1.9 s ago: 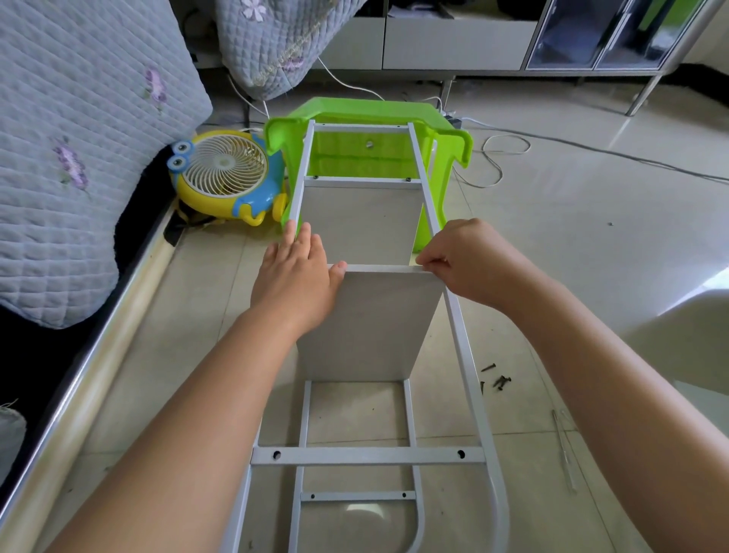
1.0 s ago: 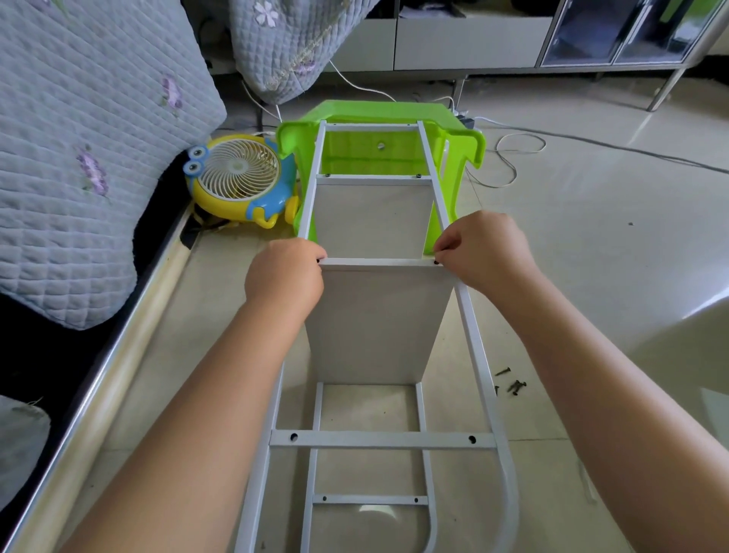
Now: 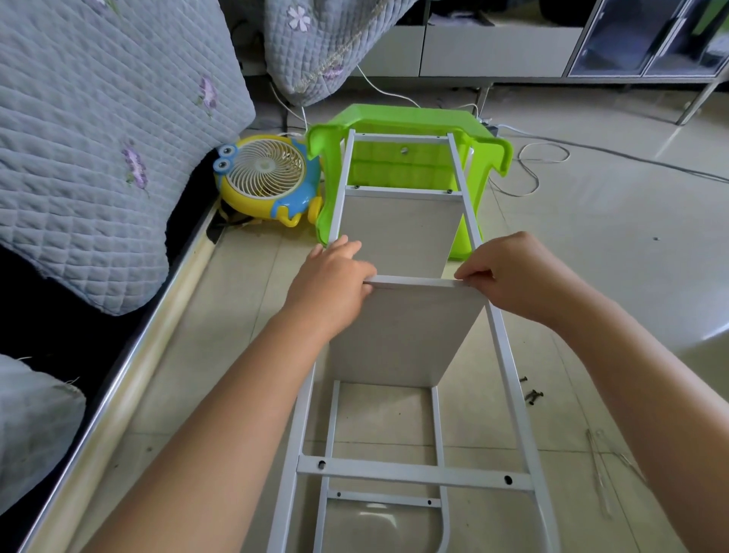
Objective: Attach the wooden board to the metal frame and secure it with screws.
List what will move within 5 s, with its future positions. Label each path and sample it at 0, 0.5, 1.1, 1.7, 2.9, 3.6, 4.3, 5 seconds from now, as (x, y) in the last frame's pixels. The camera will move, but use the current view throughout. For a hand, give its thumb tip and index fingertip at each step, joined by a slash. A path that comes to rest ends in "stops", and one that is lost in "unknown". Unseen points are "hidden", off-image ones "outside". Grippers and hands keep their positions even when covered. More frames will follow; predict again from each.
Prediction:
clear-handled screwdriver: (599, 470) (599, 470) (599, 470) (598, 454) (583, 219) (568, 217) (593, 203) (558, 208)
left hand: (369, 274)/(367, 274) (379, 276)/(377, 267) (457, 290)/(435, 242) (451, 290)/(434, 241) (448, 282)/(435, 237) (431, 276)/(424, 236) (432, 278)/(425, 238) (429, 283)/(426, 241)
right hand: (467, 268)/(447, 268) (467, 274)/(451, 269) (595, 411)/(586, 408) (570, 462)/(578, 456) (529, 201)/(537, 190) (523, 208)/(500, 178) (521, 206)/(509, 209) (497, 178)/(489, 178)

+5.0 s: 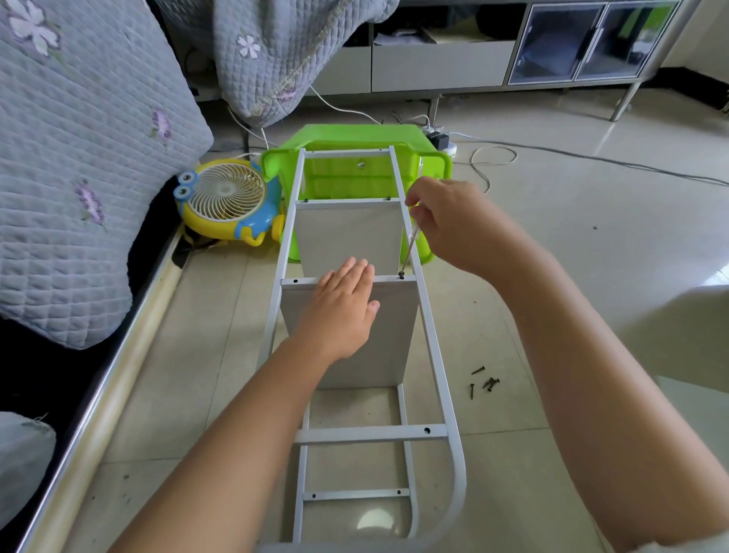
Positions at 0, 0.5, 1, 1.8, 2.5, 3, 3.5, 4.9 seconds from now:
left hand: (372, 291)/(369, 253) (372, 291)/(369, 252) (364, 290)/(364, 252) (362, 291)/(362, 253) (364, 296)/(361, 252) (367, 302)/(361, 254) (363, 303)/(363, 256) (353, 303)/(360, 257)
right hand: (411, 198)/(408, 197) (418, 204)/(430, 209) (417, 222)/(421, 225) (415, 196)/(449, 224) (405, 218)/(417, 215) (404, 201)/(439, 230) (421, 203)/(447, 233) (425, 216)/(449, 239)

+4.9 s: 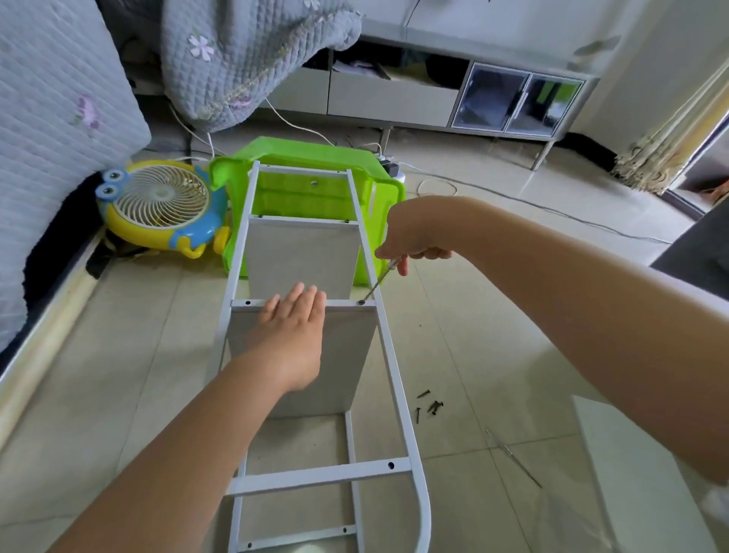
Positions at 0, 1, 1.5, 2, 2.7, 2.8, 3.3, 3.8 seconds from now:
clear-handled screwdriver: (388, 268) (436, 481) (436, 481) (436, 481) (436, 481) (436, 481) (436, 481) hidden
black screw: (418, 415) (422, 394) (423, 387) (375, 358) (262, 291) (250, 291) (242, 298) (241, 296)
left hand: (308, 326)/(318, 278) (407, 308)/(393, 271) (407, 304)/(396, 264) (280, 312)/(273, 277) (249, 295)/(253, 281) (235, 287)/(233, 289) (222, 300)/(231, 299) (220, 299)/(233, 292)
right hand: (387, 242)/(411, 266) (421, 412)/(421, 411) (427, 388)/(422, 380) (362, 279)/(353, 277) (279, 278)/(269, 273) (269, 276)/(258, 272) (256, 288)/(248, 288) (258, 294)/(248, 294)

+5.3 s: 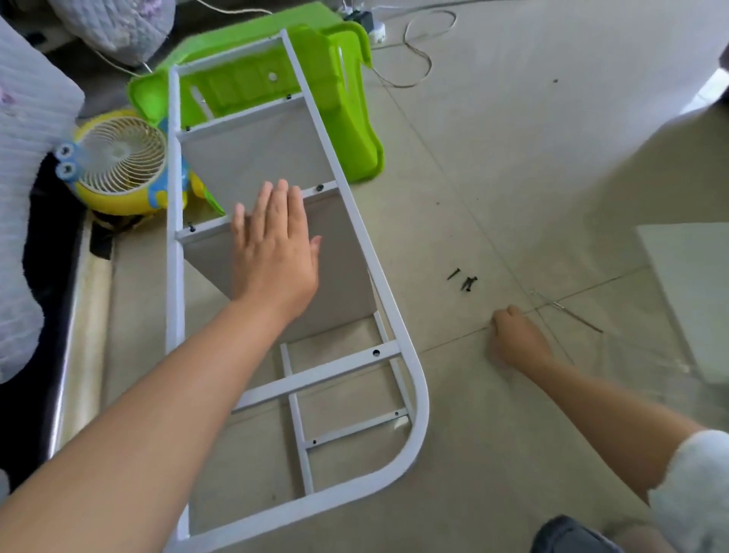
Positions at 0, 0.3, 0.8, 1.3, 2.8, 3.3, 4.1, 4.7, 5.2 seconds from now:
clear-handled screwdriver: hidden (441, 211) (214, 45) (160, 163) (159, 172) (157, 179) (156, 173) (153, 174) (127, 174)
black screw: (191, 228) (191, 228) (191, 228) (191, 228) (199, 228) (204, 227) (205, 227) (204, 228) (208, 234)
left hand: (310, 229)/(285, 176) (301, 218)/(268, 174) (169, 235)/(157, 218) (189, 250)/(169, 209) (187, 251)/(164, 209) (188, 250)/(163, 207) (189, 252)/(164, 208) (188, 252)/(163, 208) (183, 249)/(171, 214)
right hand: (501, 324)/(498, 322) (449, 213)/(446, 208) outside/(241, 22) (139, 113)/(170, 135) (131, 124)/(165, 151) (110, 136)/(156, 159) (122, 124)/(159, 147) (108, 127)/(155, 144) (82, 146)/(117, 155)

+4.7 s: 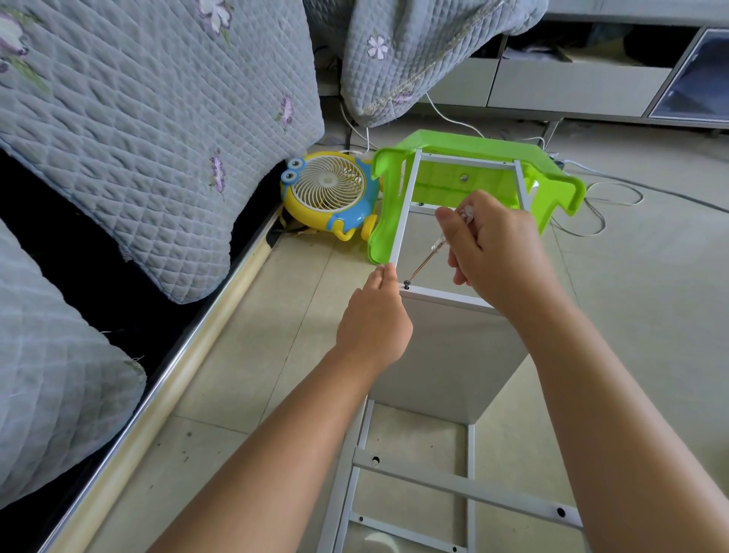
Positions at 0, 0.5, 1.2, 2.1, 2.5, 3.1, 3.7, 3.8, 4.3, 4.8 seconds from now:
clear-handled screwdriver: (439, 245) (421, 236) (414, 237) (426, 245) (432, 253) (434, 249) (424, 262) (422, 262) (423, 267) (428, 264)
right hand: (435, 204)/(451, 226) (406, 206)/(423, 221) (400, 203)/(420, 211) (422, 218)/(440, 228) (420, 232)/(438, 232) (426, 235)/(441, 235) (410, 240)/(434, 238) (409, 238)/(437, 242) (420, 256)/(448, 263) (434, 249)/(448, 262)

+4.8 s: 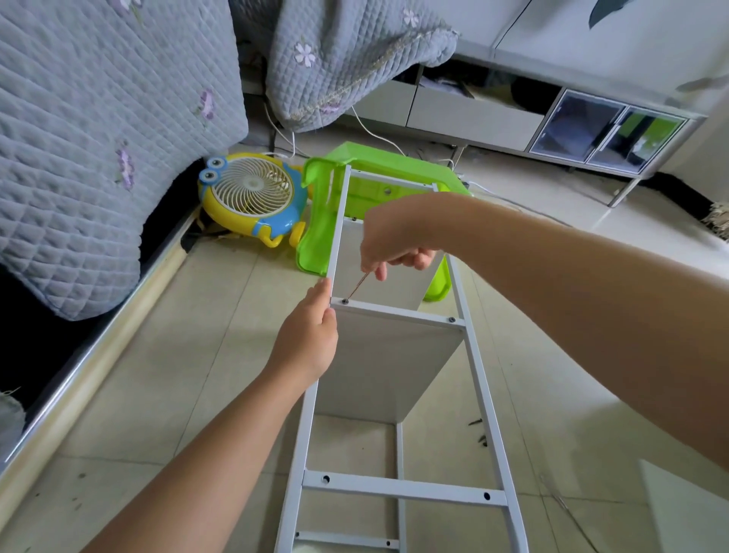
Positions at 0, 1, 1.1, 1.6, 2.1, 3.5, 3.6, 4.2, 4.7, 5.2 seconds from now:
clear-handled screwdriver: (366, 276) (436, 250) (466, 262) (462, 289) (473, 297) (494, 298) (493, 297) (479, 282) (474, 287) (479, 288)
left hand: (325, 302)/(327, 271) (332, 306)/(322, 278) (351, 301)/(342, 267) (372, 315)/(362, 269) (393, 289)/(380, 258) (392, 296)/(371, 262) (392, 296)/(371, 262) (391, 295)/(368, 264) (391, 302)/(367, 271) (393, 299)/(377, 266)
right hand: (371, 262)/(384, 274) (442, 247)/(454, 273) (466, 264)/(479, 288) (436, 306)/(466, 311) (457, 296)/(478, 319) (492, 288)/(494, 294) (490, 289)/(491, 295) (473, 277)/(492, 279) (470, 272)/(492, 272) (480, 253)/(503, 277)

